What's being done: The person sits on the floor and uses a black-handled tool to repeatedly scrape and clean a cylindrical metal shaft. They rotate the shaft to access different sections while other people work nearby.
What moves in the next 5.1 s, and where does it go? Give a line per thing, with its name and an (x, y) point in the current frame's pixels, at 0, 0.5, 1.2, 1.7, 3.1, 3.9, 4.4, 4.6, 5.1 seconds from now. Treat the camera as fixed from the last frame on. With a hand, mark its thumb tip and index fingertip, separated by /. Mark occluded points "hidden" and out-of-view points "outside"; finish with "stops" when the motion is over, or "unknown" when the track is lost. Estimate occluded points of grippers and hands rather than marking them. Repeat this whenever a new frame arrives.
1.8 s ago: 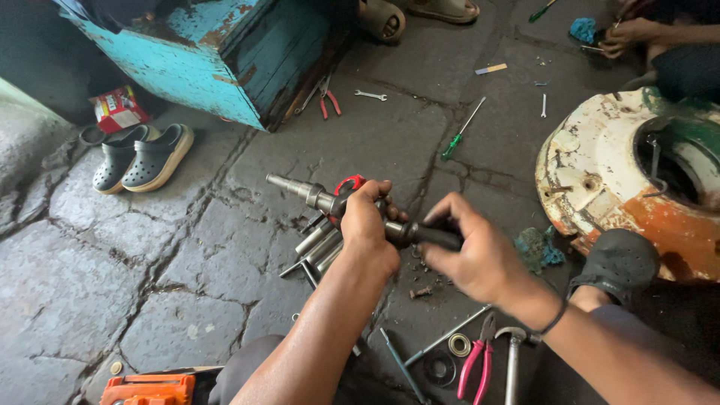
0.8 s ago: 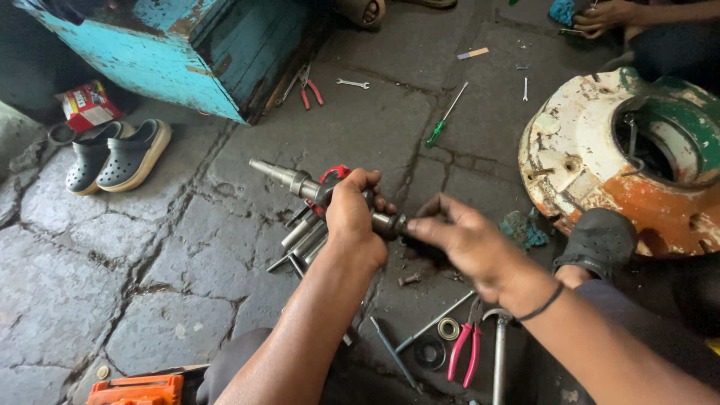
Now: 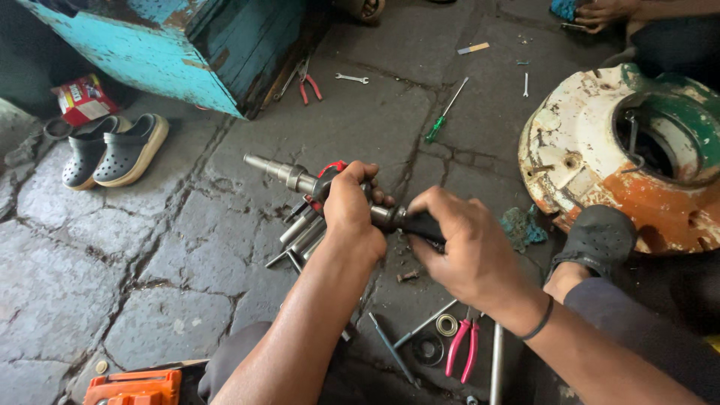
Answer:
black sandpaper piece: (424, 227) (427, 228) (425, 230) (427, 229) (431, 243) (445, 261) (445, 249) stops
right hand: (411, 233)/(423, 206) (410, 233)/(416, 213) (405, 235)/(416, 212) (411, 235)/(418, 212) (413, 244)/(418, 222) (423, 234)/(416, 237) (437, 225)/(429, 232) (422, 248)/(435, 229) (428, 230)/(430, 234)

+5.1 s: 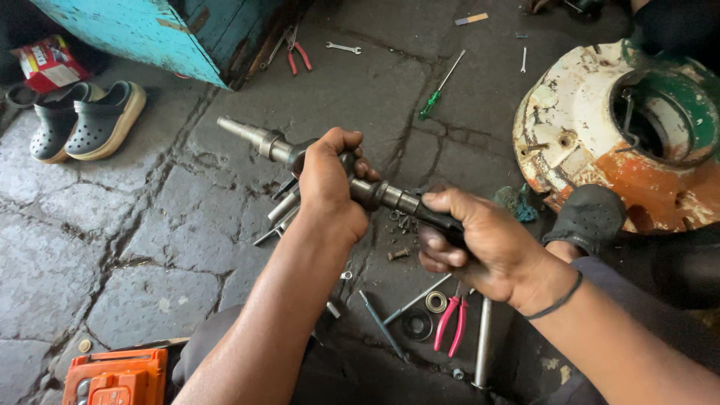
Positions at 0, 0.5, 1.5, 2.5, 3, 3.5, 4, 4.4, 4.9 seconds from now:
steel crankshaft: (330, 175) (331, 171) (325, 148) (339, 153) (341, 149) (305, 153) (303, 147) (311, 151) (314, 152)
black sandpaper piece: (443, 224) (462, 213) hidden (451, 241) (430, 220) (489, 222) (474, 209) (477, 218) (474, 209)
left hand: (357, 133)/(349, 144) (349, 129)/(345, 147) (351, 136)/(353, 167) (372, 136)/(374, 149) (394, 141)/(393, 148) (344, 126)/(343, 143) (342, 128)/(341, 142) (348, 128)/(345, 145) (350, 126)/(349, 147)
right hand: (425, 202)/(427, 208) (458, 189)/(447, 189) (413, 235)/(395, 256) (433, 200)/(406, 233) (396, 243)/(398, 216) (500, 156)/(430, 197) (552, 137)/(459, 166) (490, 186)/(473, 194) (485, 182)/(451, 178)

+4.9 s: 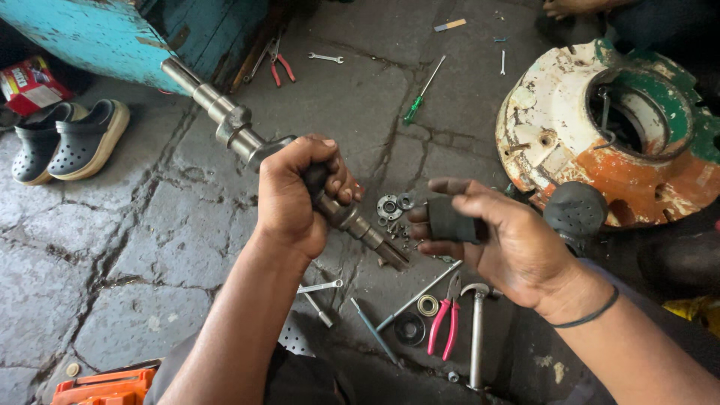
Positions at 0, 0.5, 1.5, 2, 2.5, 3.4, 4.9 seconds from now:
steel crankshaft: (288, 171) (293, 166) (294, 170) (296, 171) (314, 158) (336, 179) (351, 184)
black sandpaper piece: (454, 222) (416, 200) (394, 224) (394, 225) (417, 197) (436, 179) (438, 182)
left hand: (323, 143)/(325, 165) (329, 135)/(332, 153) (325, 130)/(328, 148) (333, 135)/(333, 154) (296, 109)/(348, 151) (385, 172)/(370, 184) (389, 194)/(373, 193)
right hand: (463, 194)/(430, 190) (410, 208)/(394, 177) (375, 238)/(389, 201) (380, 230)/(392, 205) (423, 177)/(409, 178) (444, 157)/(431, 161) (443, 158)/(430, 164)

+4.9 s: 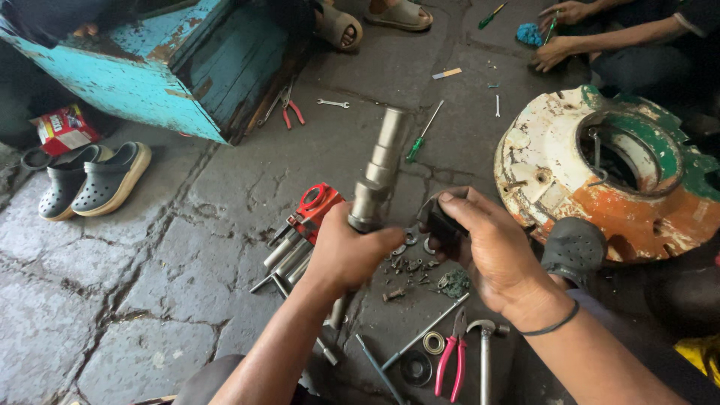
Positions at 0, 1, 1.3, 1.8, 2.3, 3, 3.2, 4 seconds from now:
steel crankshaft: (362, 223) (302, 211) (309, 216) (313, 219) (313, 214) (312, 216) (309, 217) (314, 220)
black sandpaper piece: (443, 222) (401, 267) (405, 269) (408, 266) (410, 262) (411, 269) (423, 258) (404, 270)
left hand: (397, 232)/(382, 231) (296, 173)/(304, 185) (303, 174)/(309, 184) (309, 175)/(312, 185) (312, 176)/(316, 187) (310, 178)/(316, 190) (305, 178)/(310, 190) (315, 180)/(319, 190)
right hand: (447, 200)/(435, 205) (392, 256)/(398, 256) (390, 260)/(401, 256) (393, 251)/(398, 252) (391, 265)/(403, 256) (399, 243)/(396, 252) (420, 228)/(407, 245) (394, 258)/(404, 255)

